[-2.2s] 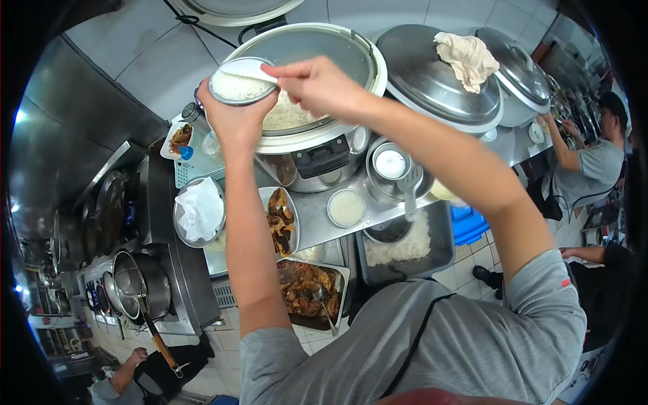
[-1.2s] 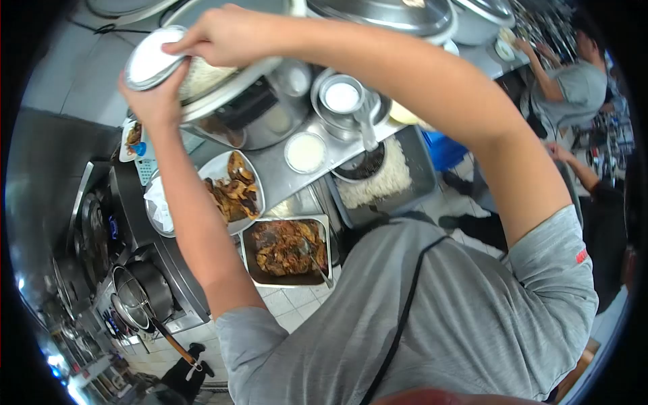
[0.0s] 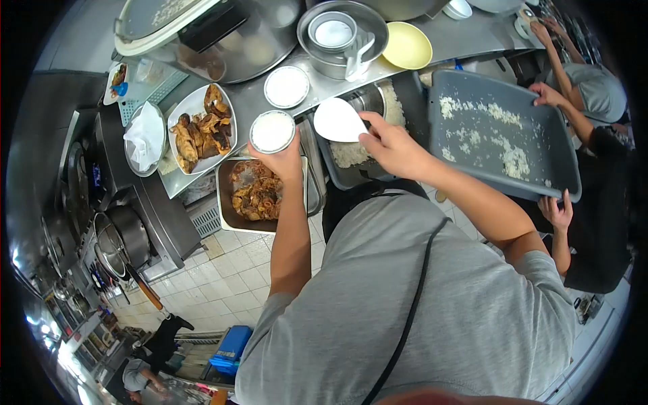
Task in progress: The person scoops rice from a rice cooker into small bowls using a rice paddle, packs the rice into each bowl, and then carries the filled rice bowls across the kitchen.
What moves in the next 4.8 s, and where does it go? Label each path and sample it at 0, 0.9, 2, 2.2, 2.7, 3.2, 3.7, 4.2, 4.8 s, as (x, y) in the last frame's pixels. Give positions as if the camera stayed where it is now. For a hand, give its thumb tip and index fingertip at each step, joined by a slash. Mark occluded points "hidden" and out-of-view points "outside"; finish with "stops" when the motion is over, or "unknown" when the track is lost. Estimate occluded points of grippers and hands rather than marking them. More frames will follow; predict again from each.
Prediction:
small bowl of rice: (272, 132) (264, 116) (262, 119) (264, 119) (264, 118) (261, 120) (263, 123) (263, 115) (262, 117)
white rice paddle: (340, 120) (272, 116) (271, 115) (274, 116) (275, 113) (266, 107) (270, 99) (260, 115) (262, 118)
left hand: (297, 128)/(249, 135) (258, 117)/(256, 139) (247, 133)/(259, 117) (249, 135)/(260, 116) (253, 132)/(261, 114) (248, 132)/(258, 115) (249, 135)/(259, 115) (251, 127)/(269, 116) (251, 130)/(265, 116)
right hand: (363, 136)/(360, 118) (266, 123)/(266, 121) (259, 121)/(270, 122) (264, 131)/(267, 127) (265, 121)/(267, 120) (262, 118)/(258, 112) (271, 115)/(267, 107) (275, 132)/(277, 130) (266, 129)/(271, 129)

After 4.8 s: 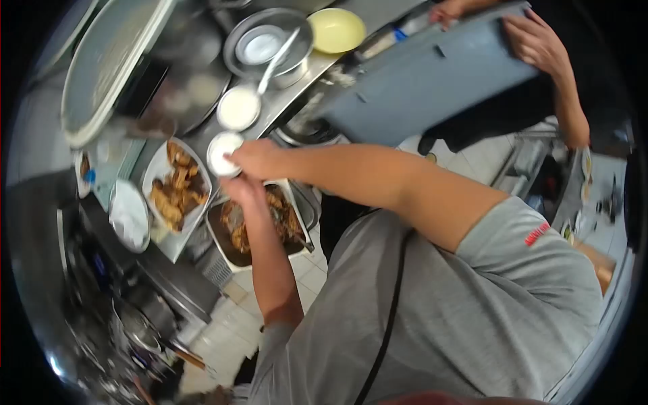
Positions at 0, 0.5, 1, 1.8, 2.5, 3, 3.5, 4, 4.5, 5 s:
small bowl of rice: (226, 154) (226, 155) (226, 154) (229, 155) (224, 153) (229, 144) stops
white rice paddle: (228, 155) (232, 150) (233, 152) (258, 38) (262, 52) stops
left hand: (220, 170)/(228, 152) (216, 175)/(222, 155) (217, 176)/(224, 158) (218, 175)/(224, 161) (254, 158)/(209, 171) (251, 147)/(199, 141) (254, 152)/(205, 141) (253, 153)/(204, 145) stops
right hand: (231, 164)/(236, 162) (230, 155)/(234, 153) (230, 153)/(223, 150) (302, 22)/(287, 17) (249, 117)/(240, 100) (288, 143)/(287, 125) (366, 193)/(367, 180) (397, 207)/(399, 194) (428, 150)/(427, 138) (440, 124)/(433, 115)

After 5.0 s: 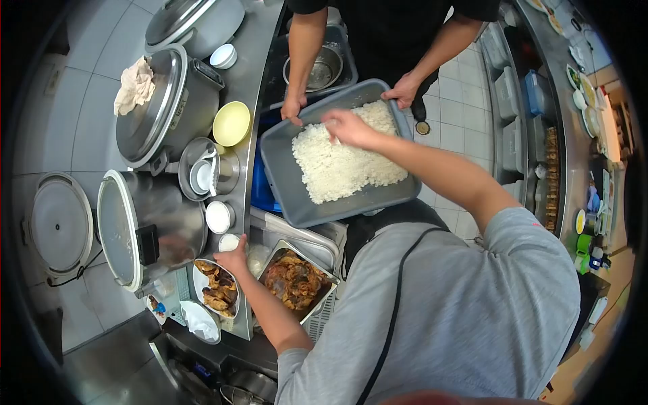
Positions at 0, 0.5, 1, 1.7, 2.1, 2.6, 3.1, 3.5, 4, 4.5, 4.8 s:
small bowl of rice: (229, 243) (229, 243) (231, 243) (291, 164) (311, 89) (296, 95) (274, 54) (255, 43) stops
small bowl of rice: (220, 217) (220, 217) (220, 217) (220, 217) (219, 218) (225, 222) (268, 112) (244, 74) (241, 79) stops
left hand: (245, 237)/(215, 254) (245, 237)/(216, 253) (244, 239)/(213, 253) (305, 171)/(255, 157) (235, 209)/(202, 233) (236, 209)/(209, 232) (281, 111)/(238, 104) (257, 69)/(225, 69) (124, 84)/(113, 86) (68, 167)/(58, 168) (69, 177)/(58, 175)
right hand: (327, 126)/(322, 123) (362, 201)/(360, 194) (347, 213)/(344, 207) (292, 142)/(281, 163) (306, 75)/(296, 91) (300, 77)/(281, 95) (282, 43)/(270, 51) (265, 32)/(265, 41) (316, 52)/(319, 46) (347, 44)/(357, 34) (345, 48)/(355, 48)

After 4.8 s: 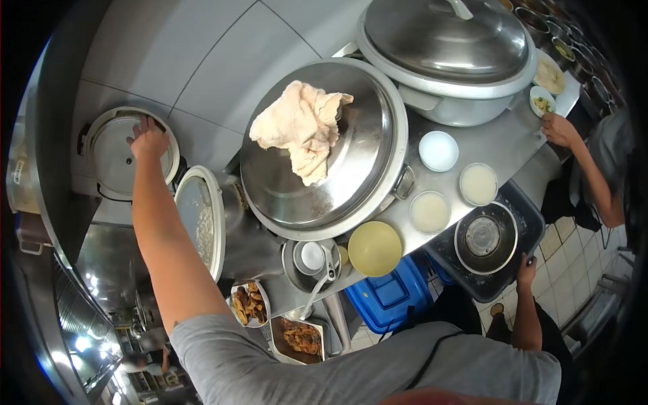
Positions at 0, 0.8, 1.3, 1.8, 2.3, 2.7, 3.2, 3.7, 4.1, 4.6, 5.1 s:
small bowl of rice: (478, 184) (478, 184) (478, 184) (478, 184) (478, 184) (478, 184) (478, 184) (478, 184) (478, 184) (477, 183) (489, 209)
round rice cooker lid: (130, 154) (208, 252) stops
gray plastic tub with rice scraps: (485, 241) (491, 231) (489, 235) (478, 245) (455, 255) (450, 261) (446, 259) (424, 286) (392, 298) (391, 300) (406, 306)
left hand: (160, 134)/(147, 119) (192, 230)/(170, 212) (370, 338)/(352, 323) (399, 333)/(387, 324) (421, 315)/(413, 300) (407, 288)/(407, 288) (399, 283)/(399, 283) (384, 314)/(382, 317) (359, 328)/(357, 328) (378, 337)/(371, 334) (447, 252)/(426, 231)
right hand: (524, 253)/(530, 256) (521, 247)/(527, 250) (519, 246)/(520, 252) (510, 268)/(515, 267) (481, 286)/(492, 289) (469, 299)/(481, 302) (467, 301)/(466, 305) (471, 304)/(478, 299) (440, 309)/(448, 302) (468, 201)/(501, 175) (477, 227)/(513, 200)

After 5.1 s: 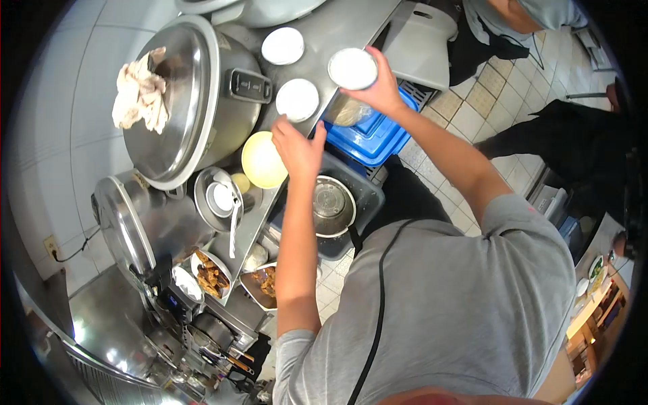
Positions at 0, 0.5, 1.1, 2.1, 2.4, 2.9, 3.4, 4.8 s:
small bowl of rice: (352, 69) (464, 151) (550, 254) hidden hidden hidden hidden hidden
small bowl of rice: (298, 100) (303, 99) (485, 227) (604, 85) hidden hidden hidden hidden
left hand: (320, 124)/(285, 115) (327, 107)/(281, 100) (481, 248)/(491, 197) unknown
right hand: (344, 89)/(370, 47) (452, 171)/(496, 137) (563, 269)/(562, 242) unknown

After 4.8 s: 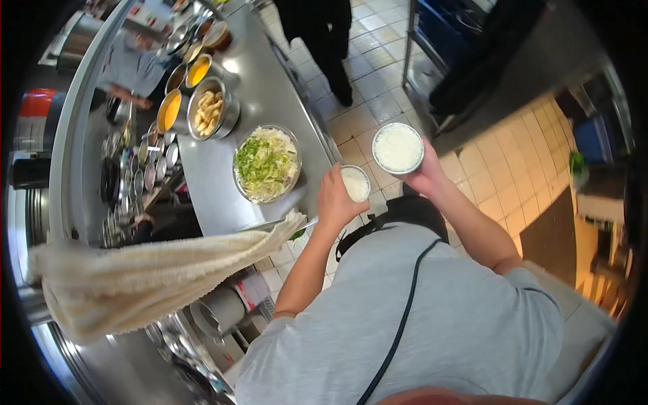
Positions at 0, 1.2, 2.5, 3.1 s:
small bowl of rice: (398, 148) (250, 89) hidden hidden
small bowl of rice: (353, 184) (260, 103) hidden hidden
left hand: (365, 202)/(339, 164) (300, 87)/(273, 90) (381, 391)/(376, 395) outside
right hand: (414, 132)/(393, 131) (263, 71)/(261, 71) (323, 306)/(319, 301) outside

